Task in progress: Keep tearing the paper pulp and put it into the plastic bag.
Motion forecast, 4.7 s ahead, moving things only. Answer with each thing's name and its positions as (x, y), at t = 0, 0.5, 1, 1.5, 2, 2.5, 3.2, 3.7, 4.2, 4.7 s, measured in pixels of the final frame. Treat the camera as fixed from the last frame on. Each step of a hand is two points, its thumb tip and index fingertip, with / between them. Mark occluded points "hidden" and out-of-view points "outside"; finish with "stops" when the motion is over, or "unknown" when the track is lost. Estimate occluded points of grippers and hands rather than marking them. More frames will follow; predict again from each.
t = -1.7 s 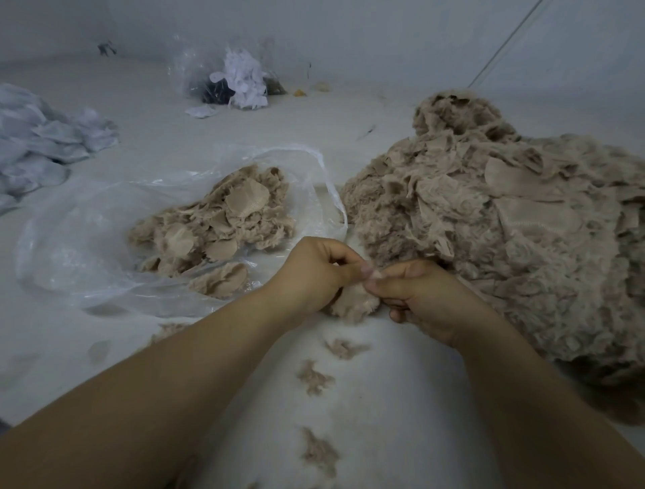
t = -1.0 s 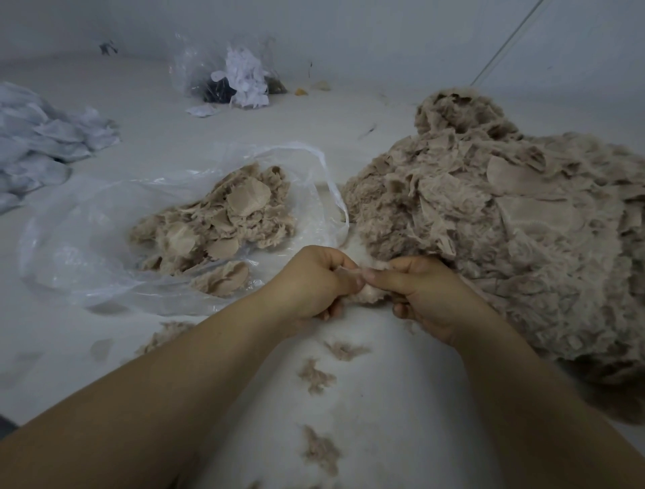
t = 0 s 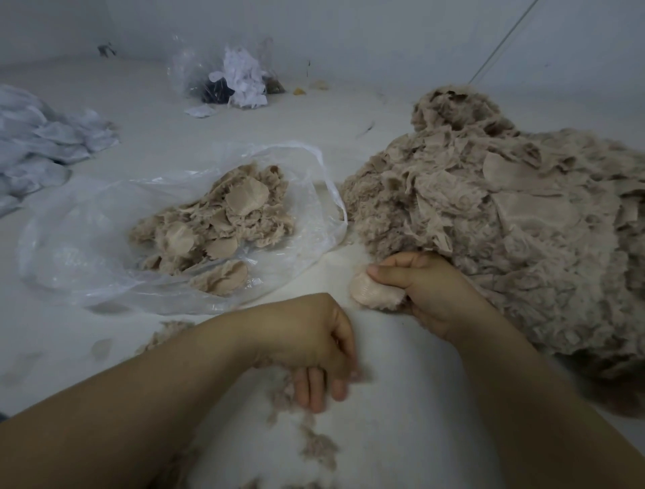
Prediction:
flat beige pulp piece: hidden hidden hidden (371, 266) (354, 296) (362, 289) (370, 284) (368, 285) (366, 292) (365, 279)
left hand: (356, 377)/(348, 377) (357, 290)/(342, 299) (317, 228)/(317, 224) (367, 265)/(364, 277) (337, 295)/(331, 304) (351, 298)/(361, 299) (369, 274)/(358, 277) (358, 265)/(347, 290) (364, 275)/(356, 272) (354, 244)/(354, 279)
right hand: (364, 269)/(368, 277) (365, 264)/(361, 278) (374, 250)/(374, 277) (389, 234)/(378, 268) (394, 234)/(377, 267) (361, 269)/(383, 286) (371, 276)/(386, 292) (365, 269)/(364, 283) (367, 269)/(378, 282) (364, 269)/(358, 279)

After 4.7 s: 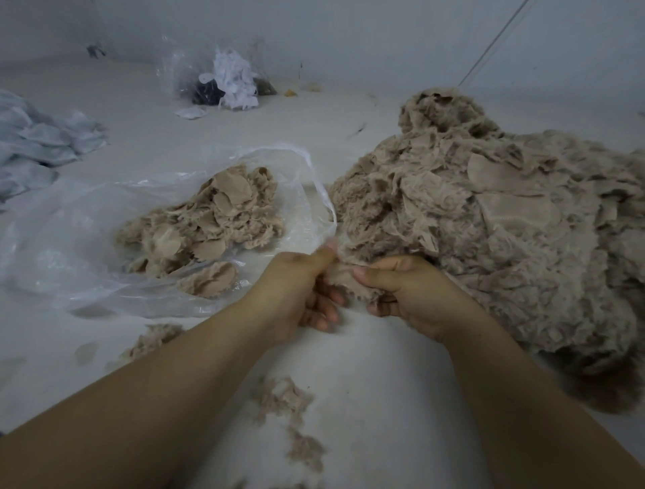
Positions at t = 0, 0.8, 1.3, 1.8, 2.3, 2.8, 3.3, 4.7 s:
flat beige pulp piece: (353, 279) (354, 273) (361, 277) (350, 286) (353, 276) (351, 275) (361, 290) (365, 297)
left hand: (341, 245)/(342, 280) (367, 296)/(364, 306) (336, 368)/(338, 368) (351, 307)/(326, 311) (368, 294)/(356, 308) (358, 282)/(351, 296) (352, 290)/(342, 285) (359, 293)/(347, 308)
right hand: (351, 270)/(346, 280) (359, 257)/(348, 278) (357, 257)/(349, 281) (353, 262)/(346, 280) (356, 256)/(347, 279) (353, 259)/(352, 279) (352, 269)/(353, 284) (354, 266)/(347, 280)

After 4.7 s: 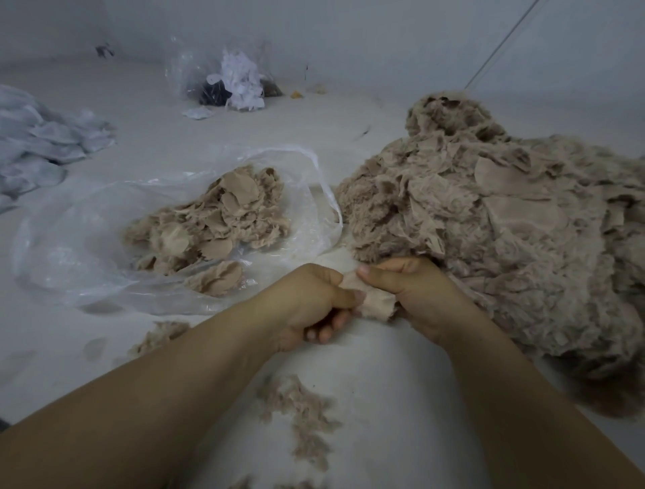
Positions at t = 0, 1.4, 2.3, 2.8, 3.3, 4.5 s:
flat beige pulp piece: (371, 298) (221, 217) stops
rounded beige pulp flake: hidden (343, 274) (365, 300) (368, 290) (375, 297) (366, 295)
left hand: (365, 294)/(353, 308) (317, 262)/(323, 276) (362, 281)/(360, 268) (352, 320)/(350, 327) (364, 281)/(353, 289) (362, 326)/(346, 335)
right hand: (360, 267)/(353, 281) (373, 234)/(369, 268) (361, 286)/(366, 292) (364, 275)/(383, 282) (359, 273)/(357, 288) (362, 264)/(385, 285)

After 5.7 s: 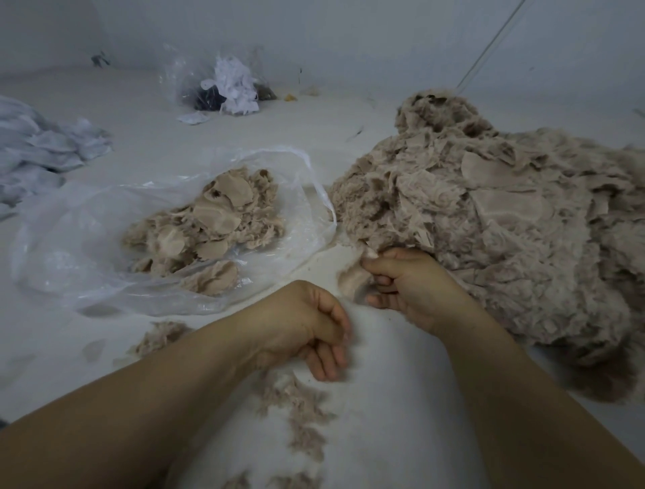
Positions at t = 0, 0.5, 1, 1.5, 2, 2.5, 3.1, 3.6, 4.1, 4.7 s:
rounded beige pulp flake: (354, 281) (354, 279) (241, 203) stops
ragged beige pulp piece: hidden hidden hidden (364, 280) (358, 275) (354, 280) (356, 301) (357, 302) (359, 281) (293, 234)
left hand: (336, 343)/(346, 340) (347, 274)/(337, 291) (351, 252)/(359, 232) (354, 288)/(351, 298) (346, 283)/(347, 285) (332, 261)/(340, 273) (343, 264)/(339, 278) (345, 262)/(347, 280) (354, 286)/(343, 292) (293, 239)/(306, 242)
right hand: (357, 263)/(371, 271) (345, 267)/(351, 285) (357, 247)/(364, 281) (379, 231)/(371, 267) (359, 237)/(361, 260) (350, 269)/(351, 278) (348, 289)/(358, 293) (347, 286)/(355, 293) (360, 260)/(353, 267) (365, 249)/(370, 267)

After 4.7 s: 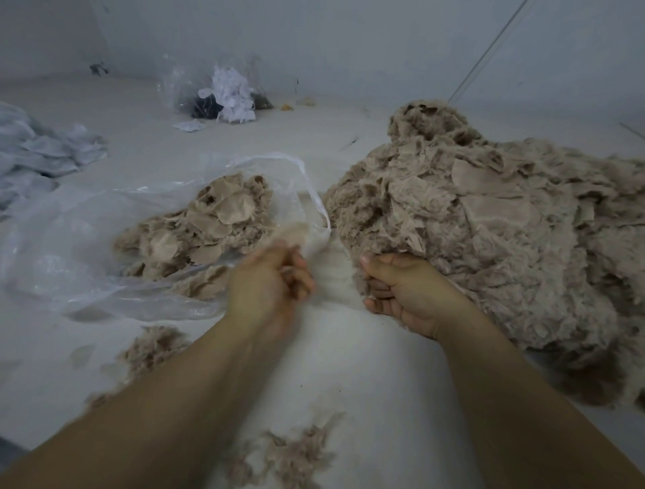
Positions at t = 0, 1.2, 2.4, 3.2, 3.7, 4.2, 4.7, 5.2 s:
ragged beige pulp piece: (286, 239) (243, 246) stops
thin beige pulp piece: hidden (337, 267) (339, 295) (348, 291) (344, 291) (202, 190) stops
oval beige pulp flake: hidden hidden hidden hidden hidden hidden (351, 299) (349, 272)
left hand: (286, 244)/(299, 247) (310, 271)/(312, 280) (334, 255)/(330, 275) (327, 338)/(320, 338) (346, 304)/(340, 323) (341, 263)/(331, 247) (340, 308)/(339, 312) (324, 284)/(341, 288)
right hand: (358, 255)/(362, 272) (385, 246)/(362, 266) (345, 285)/(350, 291) (352, 281)/(370, 289) (349, 278)/(365, 292) (356, 258)/(358, 282) (373, 239)/(359, 266) (350, 246)/(353, 277)

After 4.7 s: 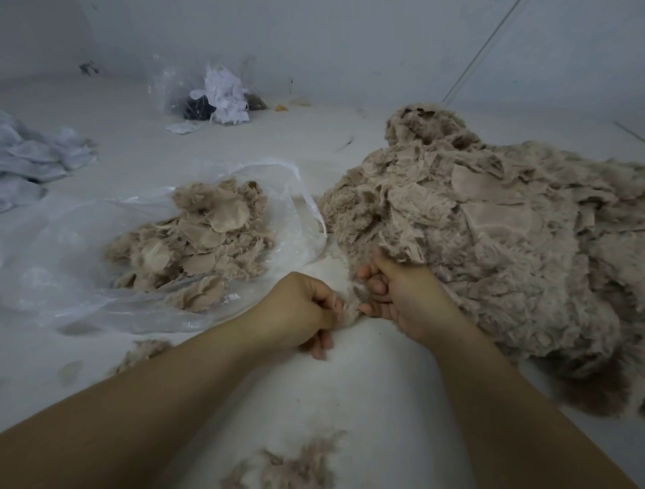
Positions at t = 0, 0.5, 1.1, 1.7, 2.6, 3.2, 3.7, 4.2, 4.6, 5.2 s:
oval beige pulp flake: (349, 308) (346, 281) (350, 293) (354, 293) (345, 301) (358, 282) (349, 300) (234, 218) (231, 224) (231, 224)
left hand: (337, 316)/(336, 322) (321, 293)/(339, 297) (326, 326)/(328, 335) (345, 281)/(337, 294) (336, 261)/(333, 283) (358, 343)/(347, 351) (337, 290)/(336, 313) (256, 244)/(263, 238) (365, 255)/(359, 255) (368, 325)/(373, 333)
right hand: (370, 246)/(357, 274) (346, 254)/(350, 287) (357, 276)/(366, 285) (349, 262)/(350, 286) (347, 285)/(363, 306) (357, 269)/(364, 286) (348, 270)/(348, 290) (354, 260)/(360, 289) (366, 274)/(363, 290) (368, 251)/(369, 283)

